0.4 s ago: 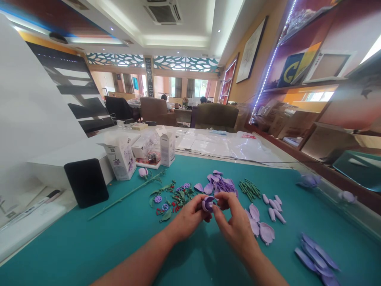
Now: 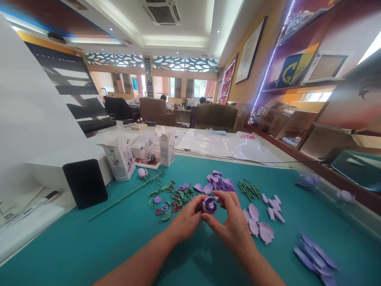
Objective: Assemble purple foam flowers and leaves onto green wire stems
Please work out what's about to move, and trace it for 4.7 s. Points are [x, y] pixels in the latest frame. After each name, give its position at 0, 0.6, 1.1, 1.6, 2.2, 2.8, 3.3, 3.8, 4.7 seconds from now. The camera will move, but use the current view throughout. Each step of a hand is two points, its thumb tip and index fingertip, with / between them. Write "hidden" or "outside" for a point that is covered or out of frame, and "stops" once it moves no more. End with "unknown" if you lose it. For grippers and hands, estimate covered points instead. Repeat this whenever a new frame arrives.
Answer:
purple flower head: [210, 206] [210, 205] [206, 196] [200, 193] [200, 193] [198, 191] stops
purple petal: hidden hidden hidden hidden hidden [219, 199] [207, 204] [204, 206] [204, 206]
left hand: [210, 214]/[214, 202] [213, 211]/[215, 202] [210, 204]/[209, 203] [204, 199]/[204, 200] [204, 202]/[204, 202] [201, 199]/[203, 199] [202, 195]/[204, 194] stops
right hand: [208, 211]/[211, 194] [211, 208]/[210, 198] [229, 194]/[229, 186] [239, 193]/[232, 191] [224, 205]/[216, 197] [218, 202]/[217, 202] [210, 206]/[210, 208] [206, 206]/[207, 210] [206, 206]/[207, 210]

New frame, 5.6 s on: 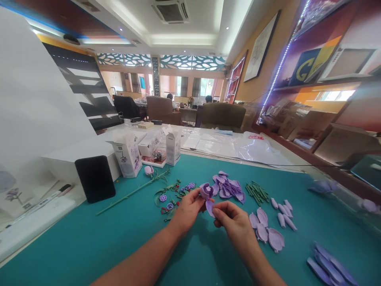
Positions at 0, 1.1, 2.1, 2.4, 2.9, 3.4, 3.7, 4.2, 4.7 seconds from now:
purple flower head: [206, 191] [199, 187] [203, 192] [204, 192] [208, 195] [209, 197] [209, 197] [212, 201] [212, 200]
purple petal: [210, 207] [204, 202] [201, 210] [202, 210] [205, 214] [206, 216] [206, 216] [208, 220] [209, 218]
purple petal: hidden hidden [223, 202] [219, 206] [215, 208] [214, 209] stops
left hand: [210, 193]/[212, 194] [204, 195]/[206, 192] [205, 203]/[210, 198] [206, 202]/[211, 200] [208, 203]/[213, 202] [210, 204]/[214, 204] [210, 204]/[215, 205] [213, 204]/[218, 207] [213, 209]/[219, 207]
right hand: [213, 207]/[213, 211] [232, 200]/[228, 192] [226, 207]/[222, 200] [225, 209]/[223, 213] [223, 213]/[218, 215] [221, 214]/[217, 216] [222, 214]/[217, 215] [222, 214]/[216, 217] [222, 212]/[218, 213]

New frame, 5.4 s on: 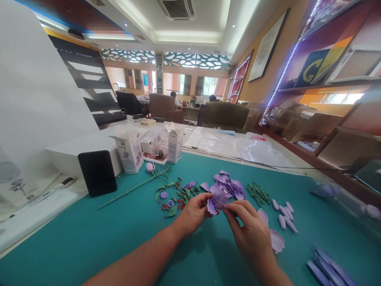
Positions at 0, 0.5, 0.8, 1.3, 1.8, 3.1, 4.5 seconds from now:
purple flower head: [218, 198] [208, 182] [197, 173] [195, 173] [195, 173] [211, 185] [213, 187]
purple petal: [211, 207] [196, 186] [185, 177] [184, 177] [184, 177] [196, 188] [199, 191]
purple petal: [221, 205] [205, 188] [194, 178] hidden hidden hidden hidden
purple petal: [205, 187] [205, 187] [205, 187] hidden hidden [218, 203] [217, 203]
left hand: [220, 207]/[220, 198] [207, 190]/[207, 185] [195, 182]/[195, 179] [193, 182]/[194, 179] [194, 182]/[194, 180] [209, 195]/[210, 191] [211, 196]/[211, 192]
right hand: [228, 209]/[223, 210] [240, 200]/[236, 197] [228, 202]/[223, 198] [204, 184]/[204, 187] [206, 183]/[205, 186] [224, 211]/[218, 207] [222, 210]/[218, 210]

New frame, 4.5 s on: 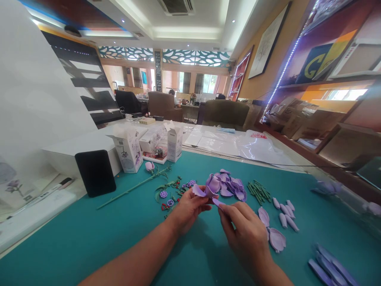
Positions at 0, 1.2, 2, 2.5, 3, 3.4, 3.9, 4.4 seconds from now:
purple flower head: [213, 186] [213, 186] [214, 186] [212, 185] [214, 187] [218, 190] [219, 191] [201, 177]
purple petal: [199, 191] [200, 192] [201, 193] [198, 189] [200, 190] [204, 186] [206, 186] [189, 174]
purple petal: [217, 203] [218, 203] [217, 204] [216, 202] [217, 203] [218, 204] [215, 201] [199, 186]
left hand: [211, 196]/[211, 191] [213, 198]/[209, 192] [214, 198]/[210, 193] [211, 196]/[209, 192] [212, 199]/[209, 195] [215, 202]/[215, 194] [219, 205]/[215, 196] [201, 185]/[198, 180]
right hand: [223, 210]/[218, 210] [222, 209]/[218, 213] [223, 209]/[218, 213] [222, 210]/[219, 210] [225, 211]/[221, 210] [225, 211]/[223, 213] [223, 211]/[217, 212] [240, 195]/[236, 192]

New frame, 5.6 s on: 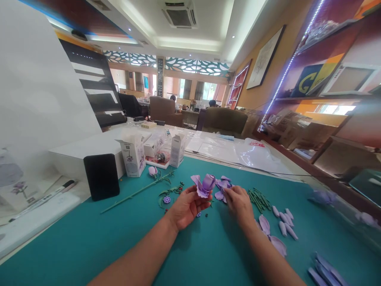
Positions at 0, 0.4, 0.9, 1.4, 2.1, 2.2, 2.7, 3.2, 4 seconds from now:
purple flower head: [207, 184] [213, 189] [217, 193] [217, 194] [219, 195] [219, 196] [220, 196] [221, 197] [223, 198]
purple petal: [196, 180] [201, 184] [204, 187] [205, 187] [206, 188] [206, 189] [206, 189] [207, 189] [210, 190]
purple petal: [202, 193] [208, 202] [211, 207] [212, 208] [212, 209] [212, 210] [213, 211] [215, 213] [217, 212]
purple petal: [224, 185] [233, 204] [229, 208] [230, 207] [227, 210] stops
left hand: [207, 194]/[205, 188] [211, 199]/[209, 193] [216, 204]/[211, 197] [215, 206]/[212, 197] [216, 207]/[213, 198] [216, 208]/[213, 198] [217, 209]/[214, 198] [217, 209]/[216, 200] [221, 210]/[221, 202]
right hand: [225, 192]/[222, 191] [233, 209]/[228, 208] [237, 212]/[228, 209] [235, 213]/[232, 215] [234, 215]/[232, 221] [234, 215]/[231, 222] [232, 216]/[230, 222] [232, 214]/[231, 223] [232, 212]/[230, 215]

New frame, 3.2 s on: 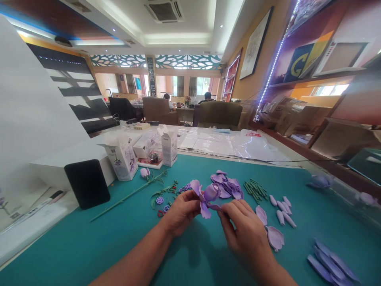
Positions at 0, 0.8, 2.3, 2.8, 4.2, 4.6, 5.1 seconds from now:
purple flower head: [211, 193] [212, 195] [216, 196] [197, 180] [195, 183] [199, 185] [202, 187]
purple petal: [196, 187] [199, 188] [204, 188] [187, 176] [186, 178] [190, 180] [194, 182]
purple petal: [215, 207] [215, 205] [214, 206] [197, 185] hidden hidden hidden
purple petal: hidden hidden hidden hidden [221, 195] [220, 202] [220, 207]
left hand: [206, 207]/[205, 197] [209, 207]/[211, 198] [217, 211]/[214, 200] [196, 191]/[194, 186] [192, 193]/[195, 190] [196, 195]/[198, 193] [200, 198]/[201, 195]
right hand: [221, 211]/[221, 220] [221, 208]/[219, 212] [214, 215]/[211, 217] [236, 196]/[232, 193] [219, 201]/[221, 204] [223, 209]/[220, 209] [222, 212]/[223, 215]

